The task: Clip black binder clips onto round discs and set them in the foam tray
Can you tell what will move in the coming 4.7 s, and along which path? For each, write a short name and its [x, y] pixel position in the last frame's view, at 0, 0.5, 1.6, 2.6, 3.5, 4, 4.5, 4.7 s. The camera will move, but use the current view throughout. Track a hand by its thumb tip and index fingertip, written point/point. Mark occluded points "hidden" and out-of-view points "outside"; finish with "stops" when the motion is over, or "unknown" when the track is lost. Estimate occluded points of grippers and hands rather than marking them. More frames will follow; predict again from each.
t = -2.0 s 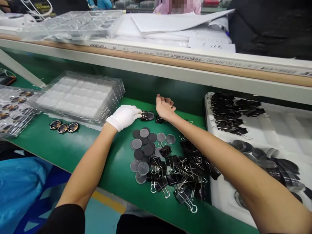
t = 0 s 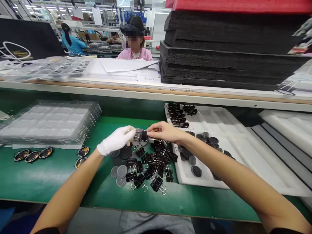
round gray disc assembly: [140, 135] [136, 130] hidden hidden hidden hidden hidden hidden
black binder clip: [137, 135] [133, 130] hidden hidden hidden hidden hidden hidden
black binder clip: [144, 136] [140, 130] hidden hidden hidden hidden hidden hidden
round watch case: [81, 162] [81, 162] [81, 162] hidden [88, 167] [148, 141] [162, 134] [174, 123]
round gray disc: hidden hidden hidden hidden [163, 155] [151, 146] [163, 134] [174, 122]
left hand: [136, 127]/[138, 134] [143, 133]/[137, 129] [128, 130]/[129, 123] [114, 125]/[118, 123] [96, 165]/[85, 160] [150, 143]/[151, 130] [161, 138]/[165, 123] [158, 133]/[153, 132]
right hand: [146, 135]/[145, 135] [141, 129]/[138, 130] unknown

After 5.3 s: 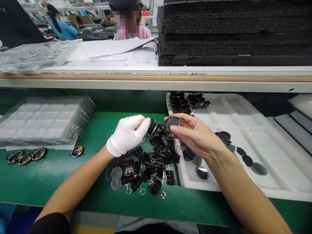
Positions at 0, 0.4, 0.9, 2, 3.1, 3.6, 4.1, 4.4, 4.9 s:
round watch case: [173, 124] [166, 139] [165, 137] [172, 138] [170, 136] [172, 131] [174, 128] [175, 129] [169, 137]
round gray disc: [173, 124] [166, 139] [166, 137] [172, 137] [169, 134] [171, 129] [173, 126] [174, 127] [168, 136]
black binder clip: [152, 127] [156, 138] [154, 141] [163, 138] [174, 133] [178, 124] [180, 120] [179, 121] [179, 137]
black binder clip: hidden hidden hidden hidden hidden [158, 133] [165, 132] [168, 134] [159, 136]
left hand: [148, 120]/[142, 131] [155, 133]/[141, 146] [160, 144]/[140, 144] [157, 142]/[140, 146] [147, 130]/[135, 140] [154, 140]/[138, 144] [160, 140]/[150, 151] [162, 142]/[149, 150] [161, 128]/[159, 144]
right hand: [169, 127]/[168, 118] [163, 146]/[159, 134] [163, 144]/[161, 132] [167, 145]/[163, 132] [164, 149]/[166, 132] [169, 132]/[172, 123] [172, 127]/[177, 120] [170, 133]/[174, 121] [170, 147]/[165, 126]

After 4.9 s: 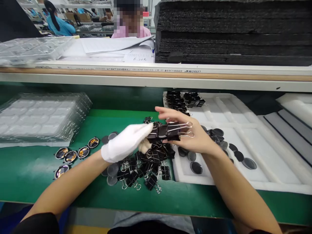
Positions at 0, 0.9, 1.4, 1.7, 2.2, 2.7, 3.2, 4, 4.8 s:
round watch case: [162, 131] [208, 103] [201, 104] [198, 105] hidden hidden hidden hidden hidden
round gray disc: [162, 131] [209, 102] [201, 103] [198, 104] hidden hidden hidden hidden hidden
black binder clip: [173, 131] [214, 103] [205, 105] [202, 106] hidden hidden hidden hidden hidden
black binder clip: [154, 131] [202, 103] [196, 104] [193, 104] hidden hidden hidden hidden hidden
round watch case: [94, 143] [94, 143] [94, 143] [94, 143] [94, 143] [94, 143] [93, 143] [117, 124] [118, 126]
round gray disc: hidden hidden hidden hidden hidden [201, 129] [195, 113] [119, 127] [120, 125]
left hand: [155, 123]/[154, 139] [153, 138]/[153, 121] [150, 137]/[152, 125] [150, 136]/[151, 125] [127, 132]/[128, 122] [95, 133]/[104, 128] [98, 147]/[99, 137] [116, 129]/[116, 116] [123, 129]/[123, 116]
right hand: [164, 142]/[160, 121] [205, 107]/[204, 103] [200, 107]/[199, 103] [196, 108]/[196, 105] [209, 127]/[205, 127] [198, 128]/[204, 125] [195, 122]/[196, 115] [120, 133]/[118, 129] [123, 130]/[120, 125]

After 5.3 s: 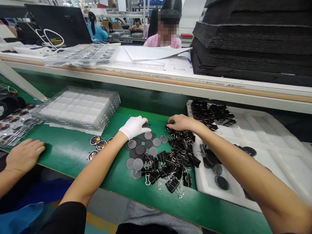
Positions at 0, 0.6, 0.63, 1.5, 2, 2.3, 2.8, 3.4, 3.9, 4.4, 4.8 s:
round watch case: [145, 125] [145, 125] [144, 125] [149, 123] [149, 124] [151, 125] [149, 123] [149, 122] [150, 120] [152, 121] [153, 121]
round gray disc: [145, 125] [143, 124] [143, 124] [148, 125] [147, 124] [148, 125] [147, 122] [147, 123] [148, 124] [151, 124] [152, 124]
black binder clip: [170, 125] [153, 124] [153, 124] [153, 125] [150, 121] [147, 118] [142, 122] [142, 123] [143, 124] [145, 125] [146, 125]
black binder clip: hidden hidden hidden hidden hidden [173, 127] [161, 125] [156, 125] stops
left hand: [150, 130]/[147, 122] [145, 129]/[143, 122] [145, 129]/[144, 122] [152, 129]/[146, 124] [152, 126]/[141, 122] [147, 126]/[152, 121] [145, 126]/[145, 119] [145, 127]/[142, 120] [146, 128]/[143, 122] [149, 129]/[144, 123] [151, 129]/[145, 123]
right hand: [169, 125]/[170, 124] [149, 114]/[153, 115] [149, 112]/[153, 113] [153, 108]/[155, 109] [159, 100]/[155, 106] [171, 129]/[170, 127] [160, 120]/[163, 124] [151, 106]/[153, 108] [155, 108]/[155, 108] [158, 109]/[157, 110] [159, 109]/[158, 110]

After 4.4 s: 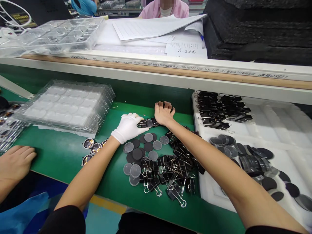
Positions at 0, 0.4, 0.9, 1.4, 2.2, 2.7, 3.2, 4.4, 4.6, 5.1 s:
round watch case: [149, 123] [151, 123] [150, 119] [172, 143] [247, 120] hidden hidden hidden hidden hidden
round gray disc: [149, 123] [151, 122] [150, 119] [172, 142] [247, 120] hidden hidden hidden hidden hidden
black binder clip: [143, 124] [144, 124] [144, 121] [167, 143] [237, 120] hidden hidden hidden hidden hidden
black binder clip: [156, 122] [156, 122] [156, 118] [178, 140] [255, 121] hidden hidden hidden hidden hidden
round watch case: [106, 143] [106, 143] [106, 143] [106, 143] [106, 143] [106, 143] [120, 137] [178, 153] [178, 150] [174, 146]
round gray disc: hidden hidden hidden hidden hidden hidden [245, 153] [181, 153] [180, 150] [177, 166]
left hand: [147, 129]/[142, 121] [149, 129]/[143, 121] [148, 124]/[143, 121] [167, 139]/[160, 142] [159, 130]/[158, 130] [112, 142]/[113, 129] [127, 144]/[121, 134] [175, 144]/[177, 141] [176, 145]/[178, 144] [175, 146]/[175, 140]
right hand: [157, 104]/[157, 105] [158, 105]/[158, 105] [159, 95]/[155, 100] [171, 146]/[169, 134] [248, 122]/[245, 117] unknown

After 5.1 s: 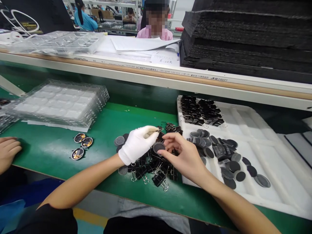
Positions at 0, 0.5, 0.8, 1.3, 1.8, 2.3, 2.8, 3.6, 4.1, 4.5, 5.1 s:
round watch case: [158, 135] [161, 137] [165, 135] [185, 124] [176, 137] [186, 128] [189, 134] [137, 117] [135, 118] [138, 119] [143, 120]
round gray disc: [159, 148] [161, 136] [165, 134] [184, 124] [176, 137] [186, 128] [189, 133] [137, 117] [135, 118] [138, 119] [143, 120]
black binder clip: hidden hidden hidden [165, 132] [171, 127] [171, 123] [182, 137] [134, 114] [132, 116] [134, 118] [139, 118]
black binder clip: hidden hidden hidden hidden hidden hidden hidden [153, 125] [148, 123] stops
left hand: [158, 133]/[159, 130] [162, 139]/[163, 133] [159, 131]/[160, 128] [165, 128]/[153, 133] [169, 131]/[150, 134] [170, 130]/[153, 133] [176, 141]/[160, 141] [139, 107]/[128, 118] [136, 107]/[127, 120] [136, 110]/[130, 122] [141, 111]/[135, 120]
right hand: [159, 151]/[162, 139] [162, 140]/[163, 135] [169, 133]/[167, 131] [186, 122]/[182, 123] [177, 135]/[173, 131] [188, 127]/[184, 123] [189, 132]/[183, 130] [158, 123]/[155, 127] [150, 105]/[150, 103] [151, 104]/[153, 106] [155, 101]/[153, 105]

